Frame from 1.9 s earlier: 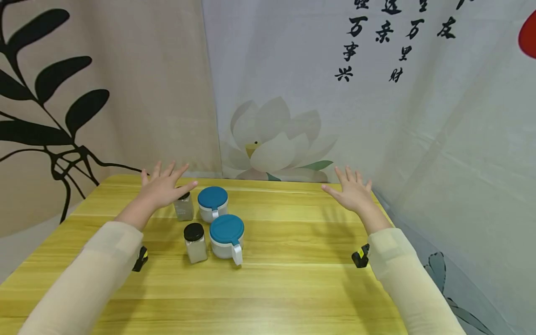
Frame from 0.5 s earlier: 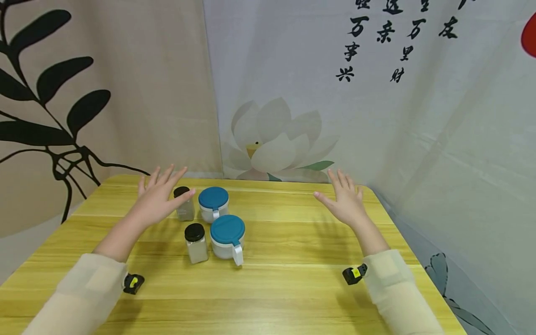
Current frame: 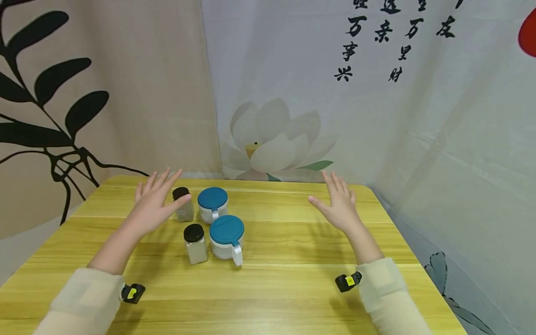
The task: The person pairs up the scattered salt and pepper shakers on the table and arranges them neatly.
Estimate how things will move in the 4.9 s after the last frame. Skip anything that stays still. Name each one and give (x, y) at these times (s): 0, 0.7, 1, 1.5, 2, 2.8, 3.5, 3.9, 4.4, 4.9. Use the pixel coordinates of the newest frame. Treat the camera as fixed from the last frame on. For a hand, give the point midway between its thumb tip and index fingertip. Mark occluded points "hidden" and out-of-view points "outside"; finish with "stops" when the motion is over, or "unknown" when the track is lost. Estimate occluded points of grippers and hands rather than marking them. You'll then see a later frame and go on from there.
left hand: (181, 182) (180, 187) (179, 191) (175, 196) (176, 199) (178, 208) (181, 214) (182, 216) (183, 219) (184, 222)

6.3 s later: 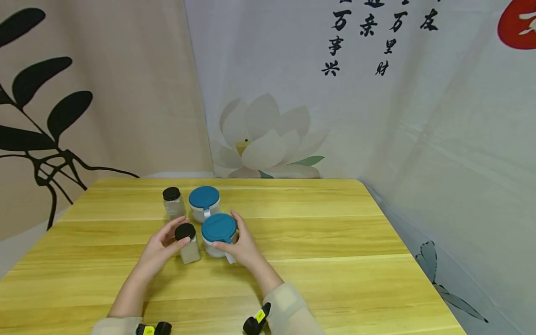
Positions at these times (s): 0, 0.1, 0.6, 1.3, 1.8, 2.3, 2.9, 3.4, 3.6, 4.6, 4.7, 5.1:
glass shaker with black cap: (188, 244) (188, 244) (188, 244) (187, 243) (188, 244) (188, 243) (188, 244) (190, 244) (190, 243) (198, 237) (199, 236) (204, 233)
white seasoning pot with blue lid: (219, 236) (219, 236) (219, 236) (218, 236) (220, 237) (223, 237) (227, 235) (231, 232) (232, 232) (244, 231) (246, 230) (251, 230)
left hand: (183, 227) (184, 227) (185, 229) (185, 230) (185, 229) (185, 229) (186, 229) (187, 230) (187, 229) (196, 223) (197, 222) (204, 219)
right hand: (218, 223) (218, 223) (217, 224) (216, 225) (217, 226) (219, 226) (224, 223) (228, 221) (229, 221) (242, 221) (243, 220) (249, 221)

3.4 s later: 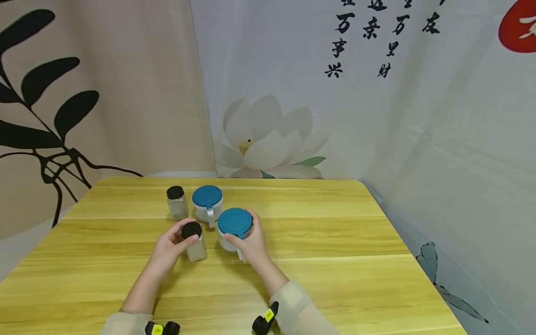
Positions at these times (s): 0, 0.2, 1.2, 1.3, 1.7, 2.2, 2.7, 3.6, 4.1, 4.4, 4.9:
glass shaker with black cap: (194, 242) (195, 241) (202, 235) (203, 234) (208, 232) (215, 232) (221, 231) (240, 230) (250, 230) (255, 230) (262, 229)
white seasoning pot with blue lid: (234, 231) (235, 231) (248, 230) (250, 229) (255, 229) (263, 229) (272, 229) (288, 228) (296, 228) (301, 228) (310, 229)
left hand: (192, 228) (191, 227) (200, 221) (201, 220) (208, 218) (215, 218) (222, 218) (241, 217) (251, 217) (255, 216) (263, 216)
right hand: (232, 220) (233, 220) (245, 220) (246, 219) (252, 219) (260, 219) (269, 219) (285, 218) (293, 219) (298, 219) (307, 219)

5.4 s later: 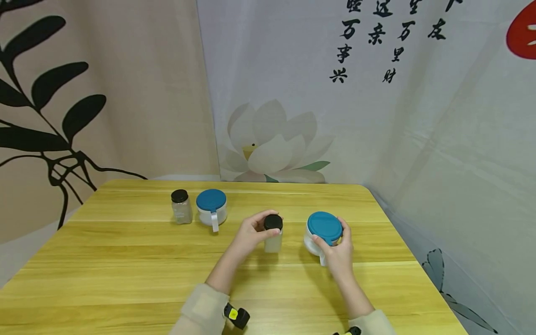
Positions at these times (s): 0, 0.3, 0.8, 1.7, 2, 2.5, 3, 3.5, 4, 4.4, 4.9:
glass shaker with black cap: (273, 234) (278, 235) (285, 236) (294, 238) (296, 238) (299, 240) stops
white seasoning pot with blue lid: (323, 234) (326, 236) (332, 237) (333, 238) (333, 239) (332, 239) stops
left hand: (275, 221) (280, 222) (287, 222) (297, 226) (299, 226) (301, 227) stops
right hand: (321, 226) (324, 226) (330, 227) (331, 230) (331, 230) stops

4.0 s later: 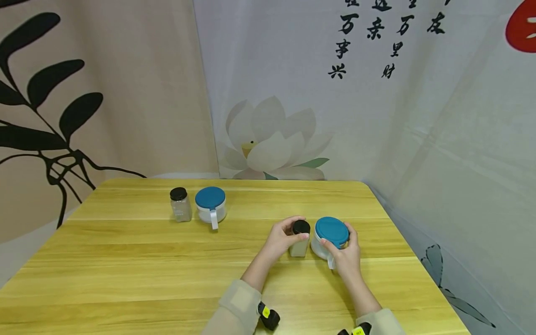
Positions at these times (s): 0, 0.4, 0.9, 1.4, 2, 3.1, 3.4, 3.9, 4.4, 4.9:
left hand: (302, 226) (303, 226) (304, 226) (303, 226) (304, 226) (299, 221) (297, 220) (294, 216) (290, 213) (284, 214)

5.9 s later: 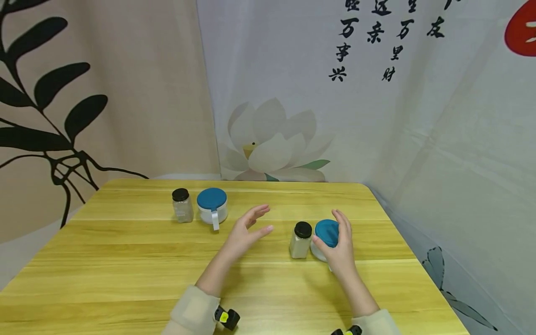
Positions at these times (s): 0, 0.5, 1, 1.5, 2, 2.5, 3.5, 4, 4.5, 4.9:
left hand: (266, 214) (253, 214) (242, 212) (233, 210) (224, 206) (214, 202) (195, 197) (185, 193) (181, 192) (179, 191)
right hand: (317, 222) (316, 217) (313, 213) (303, 208) (293, 207) (281, 204) (262, 205) (253, 206) (249, 208) (246, 206)

